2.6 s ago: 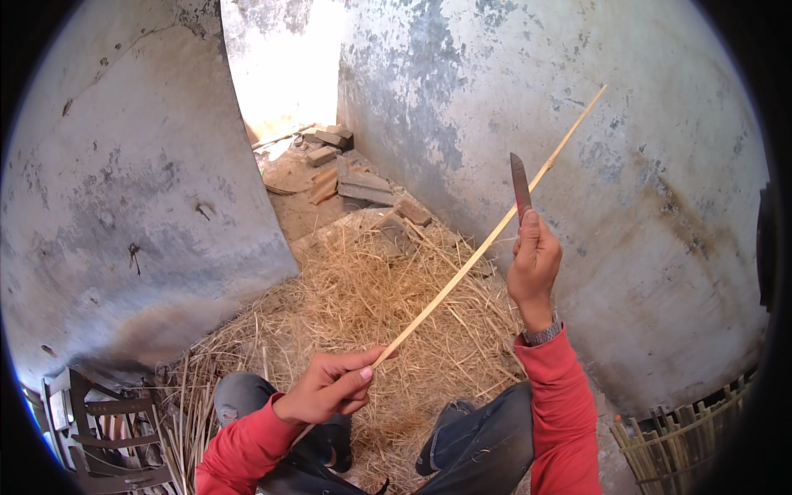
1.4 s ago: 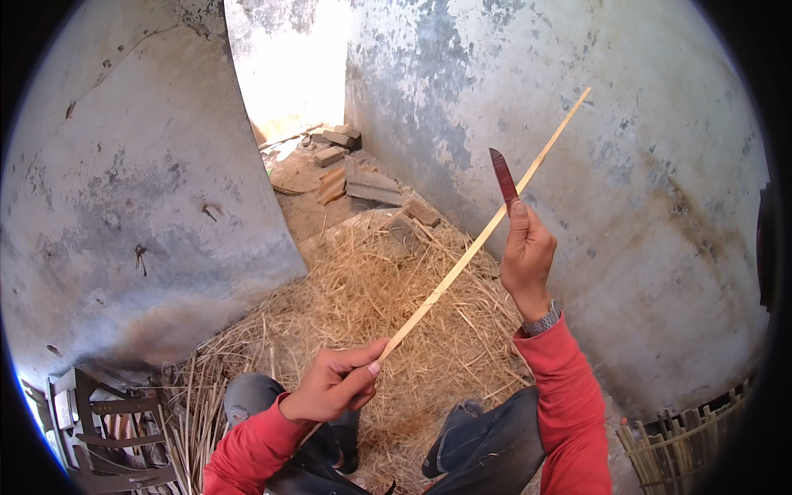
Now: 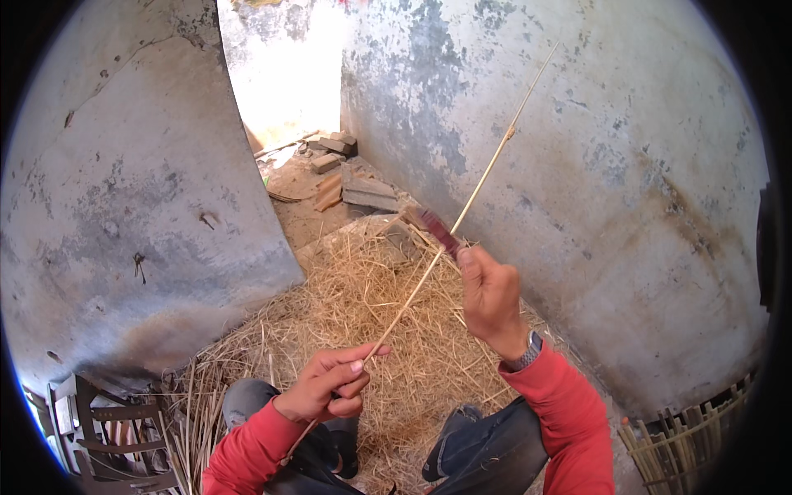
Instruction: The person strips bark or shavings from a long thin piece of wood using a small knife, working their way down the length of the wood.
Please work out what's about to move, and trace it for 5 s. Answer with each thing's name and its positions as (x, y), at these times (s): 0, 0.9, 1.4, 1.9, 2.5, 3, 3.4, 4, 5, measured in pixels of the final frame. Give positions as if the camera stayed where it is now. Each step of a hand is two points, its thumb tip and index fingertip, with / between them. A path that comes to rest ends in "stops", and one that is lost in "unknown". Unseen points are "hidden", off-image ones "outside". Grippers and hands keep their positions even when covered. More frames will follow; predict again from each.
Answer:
long thin bamboo strip: (428, 271) (421, 266) (440, 280) (423, 258) (441, 268) (425, 263) (441, 269) (438, 262) (447, 266)
small knife with pink handle: (453, 247) (411, 273) (509, 192) (416, 269) (498, 191) (382, 303) (499, 226) (463, 240) (495, 193)
right hand: (460, 257)/(464, 278) (426, 278)/(439, 300) (512, 197)/(510, 230) (426, 276)/(440, 299) (504, 200)/(500, 227) (403, 299)/(419, 316) (460, 238)/(463, 249) (450, 256)/(461, 263) (502, 204)/(504, 229)

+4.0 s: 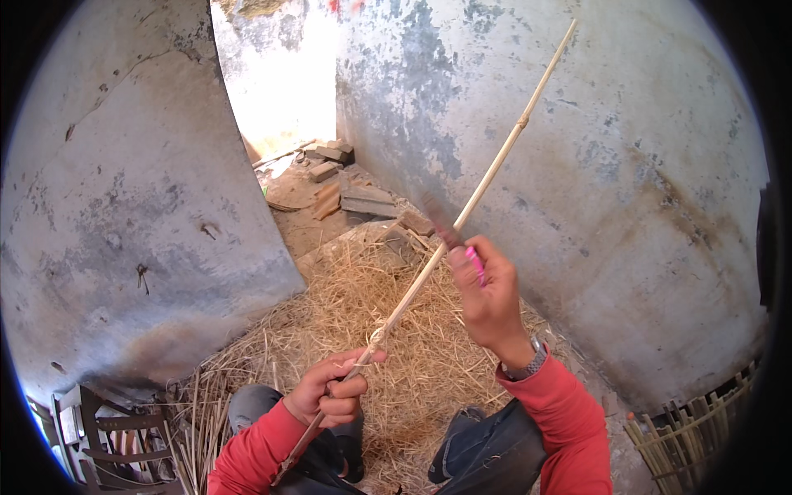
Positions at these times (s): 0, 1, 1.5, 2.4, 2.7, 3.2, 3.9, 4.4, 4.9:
long thin bamboo strip: (432, 265) (440, 268) (423, 260) (264, 236) (234, 294) (352, 331) (372, 320) (370, 323) (385, 315)
small knife with pink handle: (454, 243) (483, 196) (417, 264) (428, 286) (400, 315) (480, 283) (401, 324) (412, 298) (385, 324)
left hand: (346, 365)/(384, 354) (350, 371)/(388, 360) (339, 363)/(376, 349) (294, 334)/(306, 316) (336, 332)/(345, 321) (345, 335)/(330, 309) (352, 343)/(363, 339) (357, 342)/(368, 341) (361, 343)/(371, 343)
right hand: (442, 258)/(454, 265) (490, 206)/(494, 230) (430, 276)/(432, 295) (402, 315)/(404, 321) (378, 346)/(385, 349) (484, 282)/(491, 285) (407, 339)/(423, 334) (410, 306)/(433, 315) (384, 334)/(412, 336)

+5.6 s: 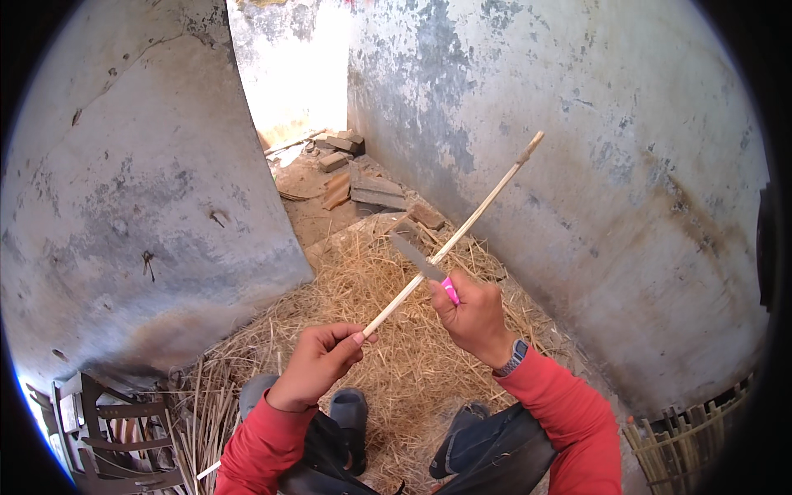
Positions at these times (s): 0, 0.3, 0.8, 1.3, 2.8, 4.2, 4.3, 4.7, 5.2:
long thin bamboo strip: (385, 314) (382, 317) (385, 321) (386, 317) (401, 336) (386, 327) (388, 331) (388, 324) (378, 326)
small knife with pink handle: (437, 275) (372, 400) (403, 310) (412, 308) (494, 259) (516, 244) (511, 259) (395, 346) (511, 241)
left hand: (361, 336)/(375, 339) (358, 337)/(375, 339) (360, 345)/(377, 351) (358, 342)/(375, 346) (386, 355)/(395, 356) (364, 345)/(381, 354) (368, 347)/(384, 357) (368, 342)/(383, 350) (363, 341)/(380, 348)
right hand: (428, 289)/(451, 298) (373, 401)/(405, 388) (400, 322)/(425, 326) (407, 321)/(430, 326) (461, 273)/(467, 278) (495, 253)/(503, 277) (504, 254)/(512, 277) (393, 361)/(420, 361) (488, 252)/(501, 277)

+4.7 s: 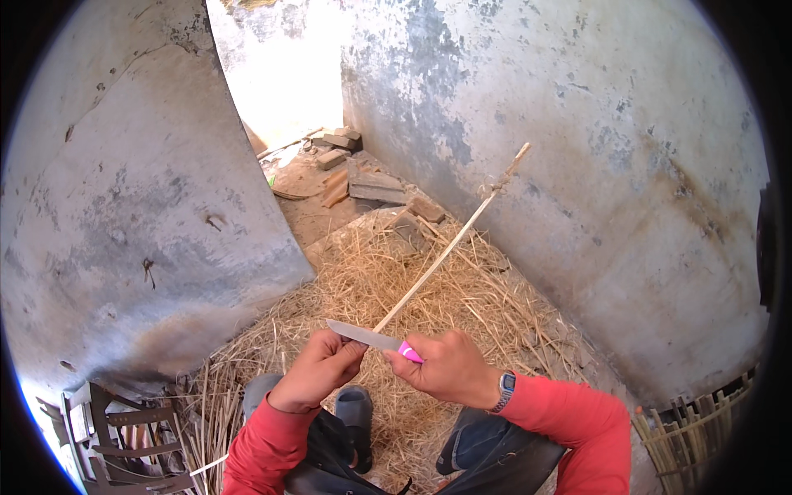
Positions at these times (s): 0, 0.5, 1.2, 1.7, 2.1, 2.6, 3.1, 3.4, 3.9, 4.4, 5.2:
long thin bamboo strip: (384, 322) (373, 324) (387, 338) (397, 337) (384, 298) (392, 306) (398, 311) (396, 316) (395, 308) (395, 314) (383, 306)
small knife with pink handle: (391, 344) (508, 233) (519, 243) (564, 222) (538, 214) (540, 216) (458, 253) (504, 227) (477, 238) (472, 243) (450, 241)
left hand: (363, 341)/(379, 348) (357, 339)/(375, 346) (373, 351)/(392, 355) (356, 372)/(366, 354) (326, 346)/(333, 330) (333, 347)/(340, 337) (346, 346)/(354, 336) (354, 345)/(361, 337) (350, 337)/(357, 330) (362, 343)/(364, 332) (353, 339)/(354, 328)
right hand: (388, 359)/(418, 359) (483, 245)/(499, 271) (469, 266)/(497, 277) (519, 231)/(545, 250) (540, 222)/(532, 251) (545, 227)/(534, 256) (470, 264)/(475, 293) (507, 237)/(503, 265) (484, 250)/(484, 273) (477, 253)/(467, 270) (449, 256)/(451, 280)

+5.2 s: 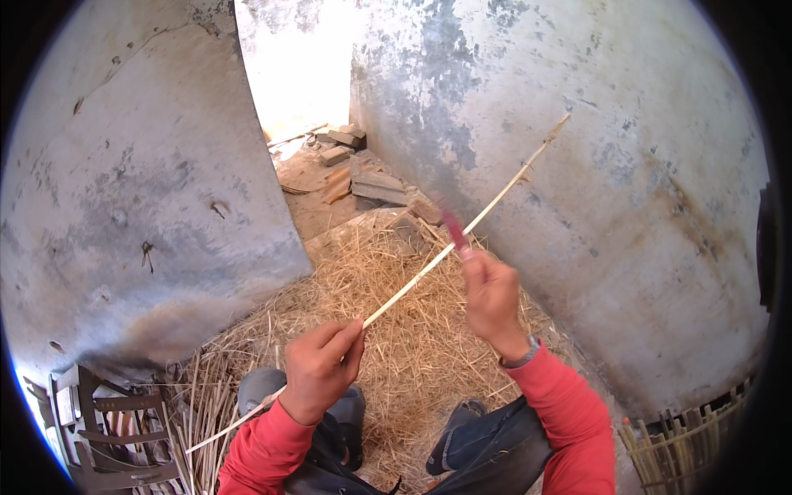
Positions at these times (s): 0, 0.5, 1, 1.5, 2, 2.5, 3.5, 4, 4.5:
long thin bamboo strip: (391, 302) (394, 309) (402, 316) (411, 310) (416, 307) (409, 300) (400, 298) (411, 308) (411, 308)
small knife with pink handle: (460, 241) (453, 247) (479, 246) (530, 223) (440, 280) (497, 231) (445, 269) (510, 228) (413, 300)
left hand: (359, 333)/(362, 323) (369, 335)/(368, 325) (378, 342)/(377, 329) (357, 354)/(361, 353) (368, 349)/(371, 356) (365, 344)/(371, 351) (367, 334)/(372, 336) (378, 344)/(378, 340) (380, 342)/(379, 341)
right hand: (459, 256)/(458, 279) (459, 256)/(461, 285) (459, 260)/(456, 279) (537, 228)/(529, 260) (449, 289)/(449, 309) (504, 241)/(499, 276) (450, 282)/(442, 306) (511, 237)/(509, 259) (419, 307)/(427, 318)

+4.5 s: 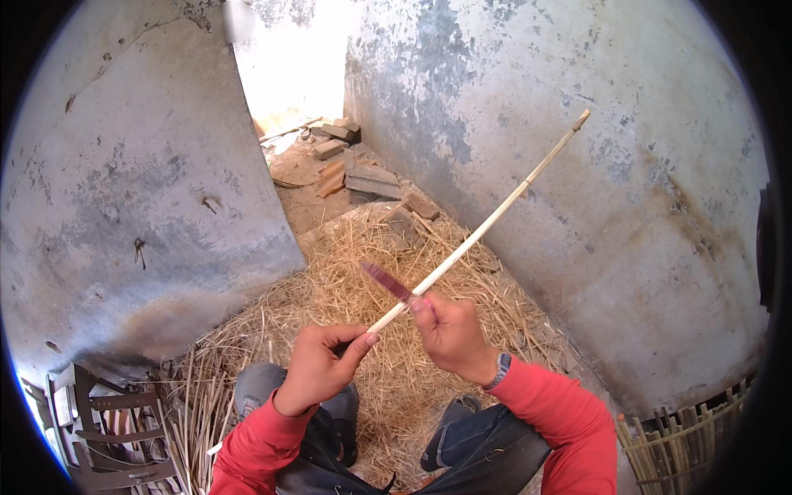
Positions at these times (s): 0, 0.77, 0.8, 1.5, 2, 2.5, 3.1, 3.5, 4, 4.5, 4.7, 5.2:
long thin bamboo strip: (403, 304) (405, 296) (404, 296) (420, 292) (420, 303) (419, 311) (407, 317) (406, 315) (413, 309) (419, 299) (414, 300) (401, 286)
small knife with pink handle: (406, 296) (501, 213) (495, 216) (365, 326) (470, 257) (480, 257) (484, 253) (485, 252) (480, 257) (504, 245) (539, 230) (549, 229)
left hand: (373, 338)/(372, 337) (367, 337)/(366, 334) (367, 336)/(365, 333) (373, 340)/(372, 342) (366, 340)/(375, 334) (306, 301)/(300, 255) (301, 303)/(306, 284) (377, 348)/(380, 316) (303, 297)/(290, 266) (374, 345)/(379, 322) (366, 345)/(371, 323) (355, 339)/(357, 317)
right hand: (412, 303)/(421, 314) (500, 225)/(496, 248) (499, 226)/(496, 249) (383, 334)/(392, 341) (452, 268)/(447, 274) (460, 270)/(462, 282) (465, 263)/(465, 275) (467, 261)/(469, 279) (462, 266)/(466, 282) (483, 253)/(484, 268) (517, 234)/(511, 241) (528, 231)/(524, 240)

